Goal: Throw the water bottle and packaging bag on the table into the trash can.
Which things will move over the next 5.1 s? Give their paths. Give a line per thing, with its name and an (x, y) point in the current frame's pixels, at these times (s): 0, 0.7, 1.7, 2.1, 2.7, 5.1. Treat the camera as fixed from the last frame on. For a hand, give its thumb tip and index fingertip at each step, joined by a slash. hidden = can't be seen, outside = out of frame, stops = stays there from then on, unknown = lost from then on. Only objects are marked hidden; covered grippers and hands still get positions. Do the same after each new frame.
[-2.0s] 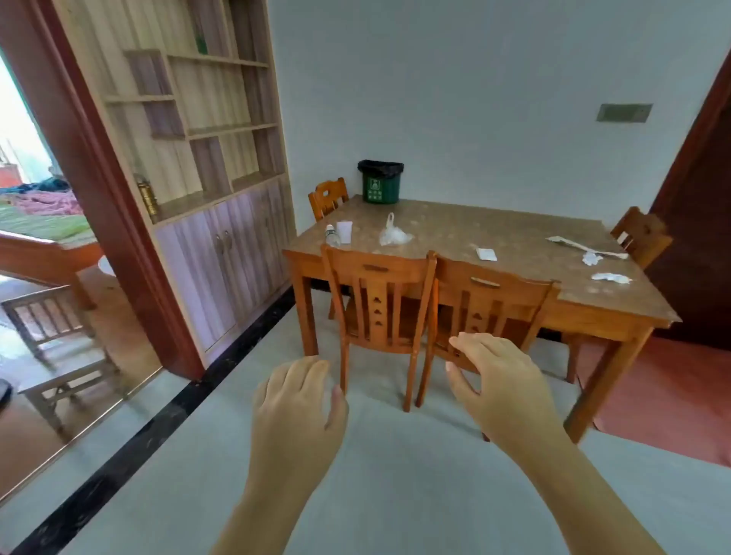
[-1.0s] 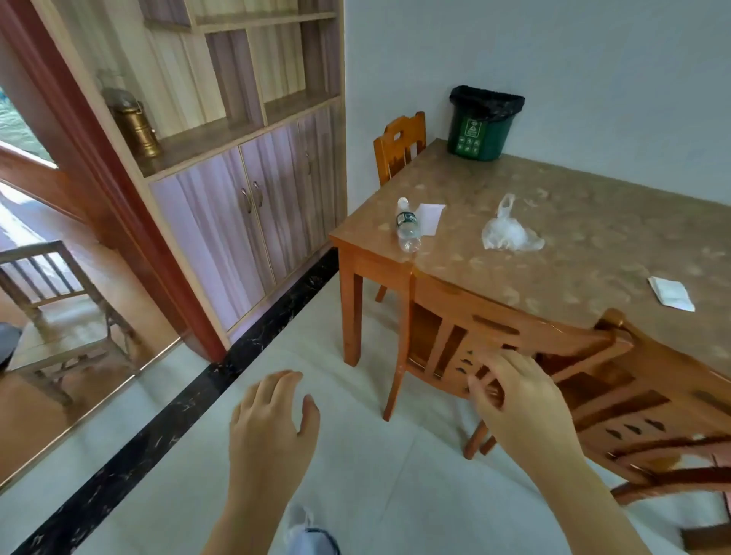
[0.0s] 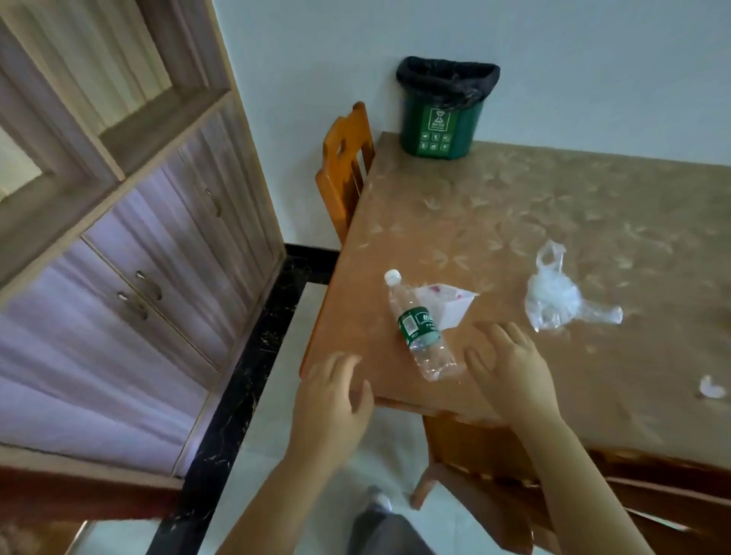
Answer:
clear water bottle with green label: (418, 327) (418, 327) (423, 324) (373, 299) (195, 212) (422, 52)
white and pink packaging bag: (448, 304) (441, 293) (498, 316) (455, 283) (263, 205) (434, 31)
left hand: (366, 380)/(360, 363) (381, 318)/(379, 304) (447, 347)/(413, 339) (390, 321)/(368, 311) (204, 242)/(182, 220) (415, 49)/(428, 39)
right hand: (471, 350)/(476, 326) (438, 300)/(464, 288) (494, 335)/(533, 318) (456, 303)/(489, 279) (266, 226)/(287, 196) (428, 53)/(453, 42)

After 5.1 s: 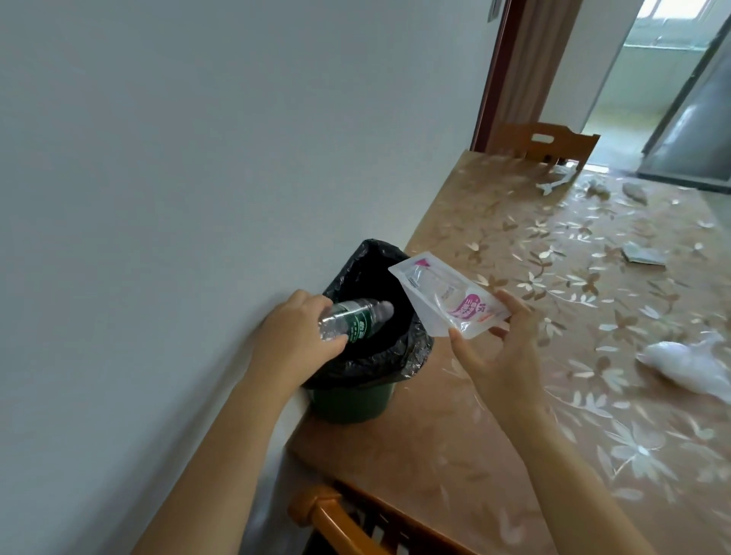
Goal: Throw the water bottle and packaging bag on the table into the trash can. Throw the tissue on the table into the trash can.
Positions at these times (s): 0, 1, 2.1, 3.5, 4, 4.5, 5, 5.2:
clear water bottle with green label: (352, 320) (339, 332) (339, 332) hidden hidden hidden hidden hidden
white and pink packaging bag: (448, 296) (381, 312) (421, 334) hidden hidden hidden hidden hidden
left hand: (347, 330)/(334, 297) (300, 411)/(295, 394) (608, 516)/(605, 486) outside outside outside outside outside
right hand: (449, 327)/(495, 287) (374, 309)/(409, 272) (702, 542)/(704, 523) outside outside outside outside outside

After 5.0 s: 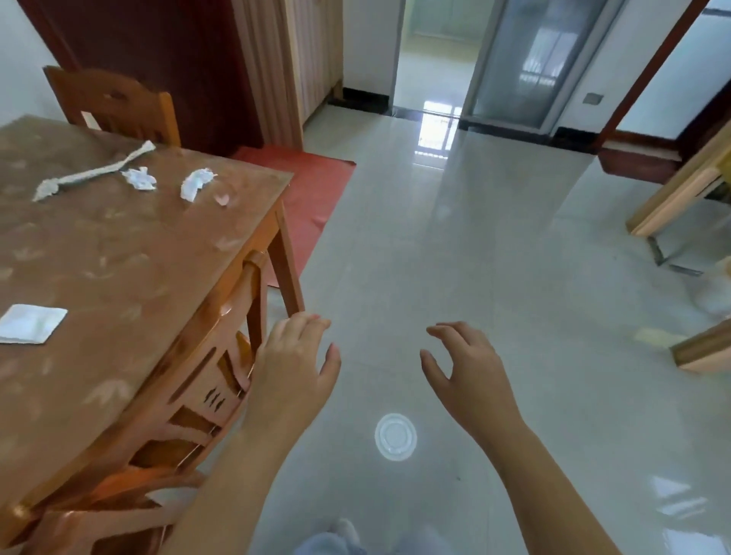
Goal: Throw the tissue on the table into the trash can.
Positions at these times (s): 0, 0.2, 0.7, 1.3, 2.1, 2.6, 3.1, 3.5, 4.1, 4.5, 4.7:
larger crumpled white tissue: (196, 183) (196, 183) (196, 183) (196, 183) (197, 177) (160, 173) (170, 171) (177, 160) (316, 209) (420, 303) (418, 379)
smaller crumpled white tissue: (139, 178) (139, 178) (139, 178) (139, 178) (139, 178) (140, 180) (160, 195) (170, 183) (259, 208) (338, 303) (325, 409)
left hand: (334, 341)/(328, 327) (338, 285)/(330, 281) (309, 163)/(298, 163) (204, 173)/(195, 168) (200, 192)/(198, 187) (172, 178)/(169, 180) (183, 177)/(184, 176) (190, 169)/(189, 164) (338, 216)/(336, 212) (425, 301)/(426, 298) (423, 382)/(424, 369)
right hand: (425, 353)/(431, 334) (417, 285)/(421, 272) (363, 147)/(360, 140) (235, 115)/(230, 112) (181, 148)/(175, 151) (140, 163)/(133, 169) (159, 180)/(152, 183) (166, 166)/(164, 167) (261, 188)/(254, 188) (338, 279)/(329, 280) (322, 387)/(311, 392)

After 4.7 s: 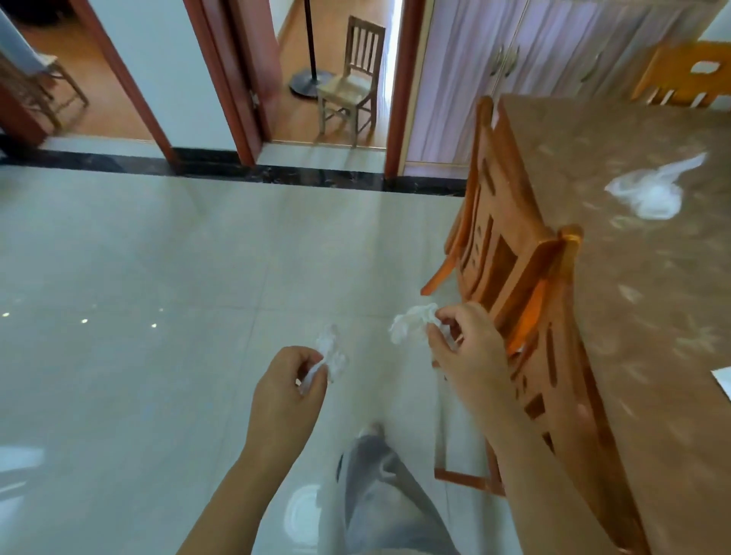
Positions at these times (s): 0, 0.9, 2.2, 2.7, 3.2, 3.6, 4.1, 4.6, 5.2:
larger crumpled white tissue: (330, 355) (342, 48) outside outside outside outside outside outside hidden
smaller crumpled white tissue: (415, 323) (394, 71) (547, 9) (618, 23) outside outside outside outside outside
left hand: (322, 364)/(325, 365) (332, 59)/(331, 55) outside outside outside outside outside outside outside
right hand: (427, 323)/(434, 316) (395, 45)/(401, 46) outside (626, 0)/outside outside outside outside outside outside

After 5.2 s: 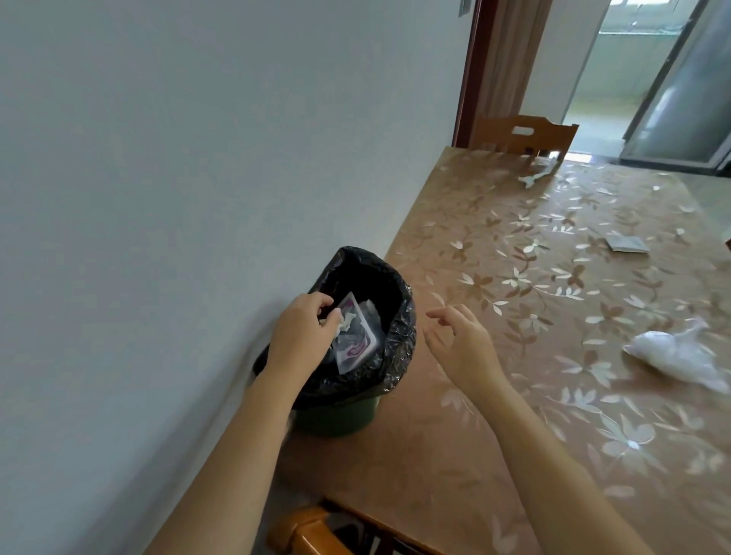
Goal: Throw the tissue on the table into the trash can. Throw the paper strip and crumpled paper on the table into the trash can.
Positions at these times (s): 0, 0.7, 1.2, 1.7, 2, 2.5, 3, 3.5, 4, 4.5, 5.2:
left hand: (335, 306)/(331, 296) (386, 466)/(384, 446) outside/(558, 552) outside outside unknown
right hand: (426, 326)/(425, 314) (464, 469)/(466, 440) outside outside unknown

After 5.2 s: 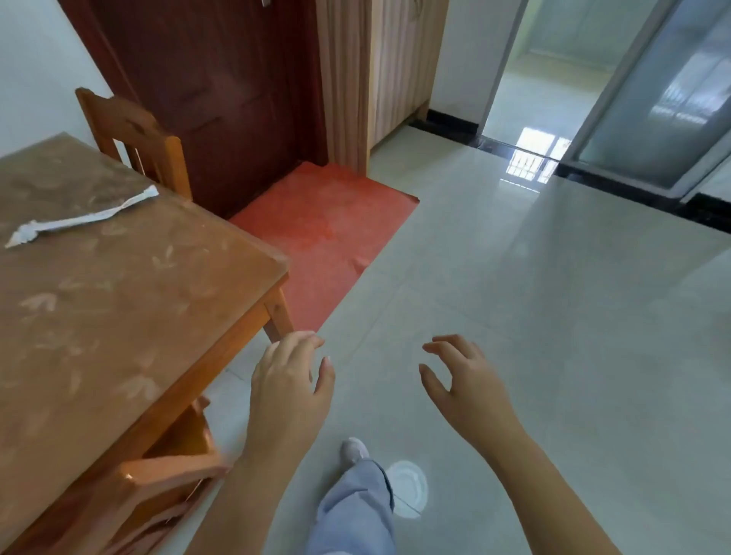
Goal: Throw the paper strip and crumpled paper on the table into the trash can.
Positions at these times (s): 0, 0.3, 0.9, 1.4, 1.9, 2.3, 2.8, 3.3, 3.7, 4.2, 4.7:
long white paper strip: (94, 216) (94, 216) (94, 216) (94, 216) (94, 216) (94, 216) (90, 221) (109, 213) (131, 201) (205, 183) (376, 202)
small crumpled paper wad: (23, 233) (23, 233) (23, 233) (23, 233) (23, 233) (23, 233) (23, 233) (30, 235) (47, 227) (122, 197) (304, 229)
left hand: (326, 356)/(321, 347) (307, 216)/(304, 219) (265, 139)/(260, 149) (196, 147)/(188, 163) (118, 163)/(119, 181) (84, 196)/(78, 208) (75, 216)/(79, 222) (90, 220)/(81, 215) (115, 209)/(105, 202) (194, 192)/(188, 183) (388, 212)/(385, 204)
right hand: (425, 369)/(427, 353) (383, 224)/(385, 213) (316, 131)/(310, 125) (228, 122)/(220, 122) (127, 122)/(116, 124) (56, 144)/(43, 149) (36, 193)/(25, 201) (35, 227)/(24, 232) (49, 220)/(47, 222) (127, 189)/(126, 189) (308, 221)/(308, 222)

